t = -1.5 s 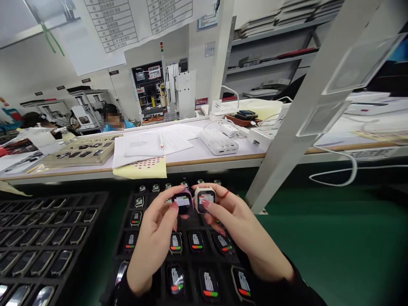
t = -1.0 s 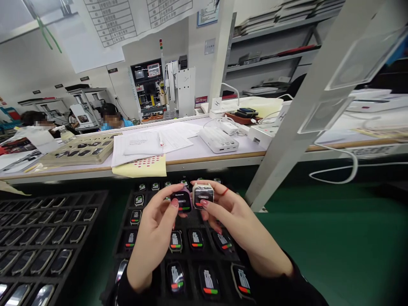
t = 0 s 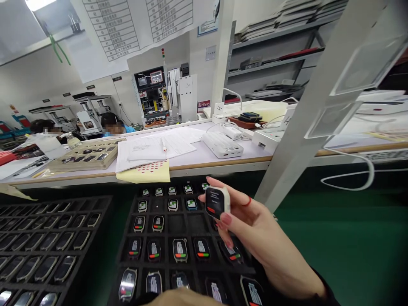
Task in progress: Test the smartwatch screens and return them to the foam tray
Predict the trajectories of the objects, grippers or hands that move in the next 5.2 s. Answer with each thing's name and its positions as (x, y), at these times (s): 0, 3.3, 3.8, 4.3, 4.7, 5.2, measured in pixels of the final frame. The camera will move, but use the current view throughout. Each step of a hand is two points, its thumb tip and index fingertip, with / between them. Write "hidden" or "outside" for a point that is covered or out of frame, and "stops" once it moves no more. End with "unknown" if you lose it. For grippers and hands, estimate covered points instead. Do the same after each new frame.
purple smartwatch: hidden hidden hidden hidden (171, 206) (181, 210)
white smartwatch: (217, 202) hidden hidden hidden (205, 204) (209, 208)

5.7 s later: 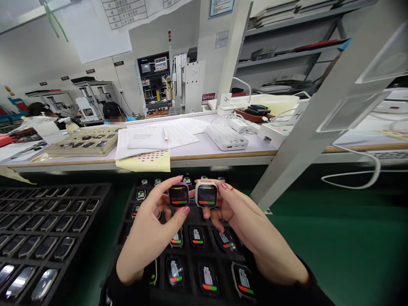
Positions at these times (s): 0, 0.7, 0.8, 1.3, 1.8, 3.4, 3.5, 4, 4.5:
purple smartwatch: (179, 195) (176, 193) (175, 191) (172, 187) (171, 188) (173, 192) (173, 192) (174, 190) (176, 208)
white smartwatch: (207, 195) (206, 194) (206, 193) (207, 191) (206, 190) (204, 193) (204, 193) (198, 198) (195, 213)
left hand: (186, 205)/(180, 178) (182, 203)/(177, 177) (181, 200)/(176, 176) (180, 197)/(174, 174) (177, 193)/(174, 175) (178, 192)/(178, 182) (179, 194)/(179, 181) (180, 199)/(177, 177) (183, 214)/(179, 203)
right hand: (215, 179)/(195, 184) (214, 180)/(193, 180) (213, 179)/(193, 180) (211, 181)/(194, 180) (198, 198)/(191, 177) (195, 197)/(188, 183) (195, 199)/(188, 186) (191, 207)/(186, 184) (191, 208)/(192, 202)

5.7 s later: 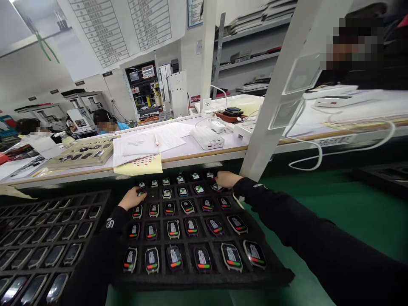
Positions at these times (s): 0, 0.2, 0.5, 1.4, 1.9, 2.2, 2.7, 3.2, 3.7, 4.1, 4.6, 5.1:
white smartwatch: (140, 193) (140, 193) (140, 194) hidden (158, 180) (167, 177) (169, 177) (166, 177) (165, 176) (169, 174) (171, 178) (172, 177)
purple smartwatch: (216, 187) (216, 187) (214, 186) (211, 175) (197, 190) (194, 189) (193, 191) (186, 184) (187, 184) (191, 187) stops
left hand: (145, 192)/(143, 189) (146, 193)/(145, 191) (144, 190)/(144, 189) (176, 216)/(165, 184) (169, 199)/(157, 178) (173, 197)/(162, 177) (174, 197)/(163, 177) (173, 193)/(164, 176) (161, 183)/(164, 176) (173, 188)/(173, 177) (168, 185)/(172, 179) (171, 187)/(174, 179)
right hand: (209, 182)/(211, 178) (210, 182)/(213, 180) (208, 185)/(211, 184) (204, 171)/(203, 173) (199, 186)/(189, 181) (189, 187)/(179, 184) (187, 187)/(182, 195) (186, 182)/(178, 176) (191, 177)/(180, 179) (186, 183)/(181, 181) stops

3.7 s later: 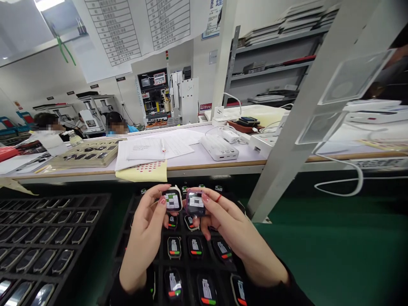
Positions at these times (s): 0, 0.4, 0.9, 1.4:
white smartwatch: (172, 200) (179, 203) (181, 204) (182, 205)
left hand: (165, 196)/(169, 187) (178, 203)/(179, 190) (172, 199)/(178, 192) (176, 202)/(180, 192)
right hand: (200, 193)/(186, 192) (193, 199)/(187, 195) stops

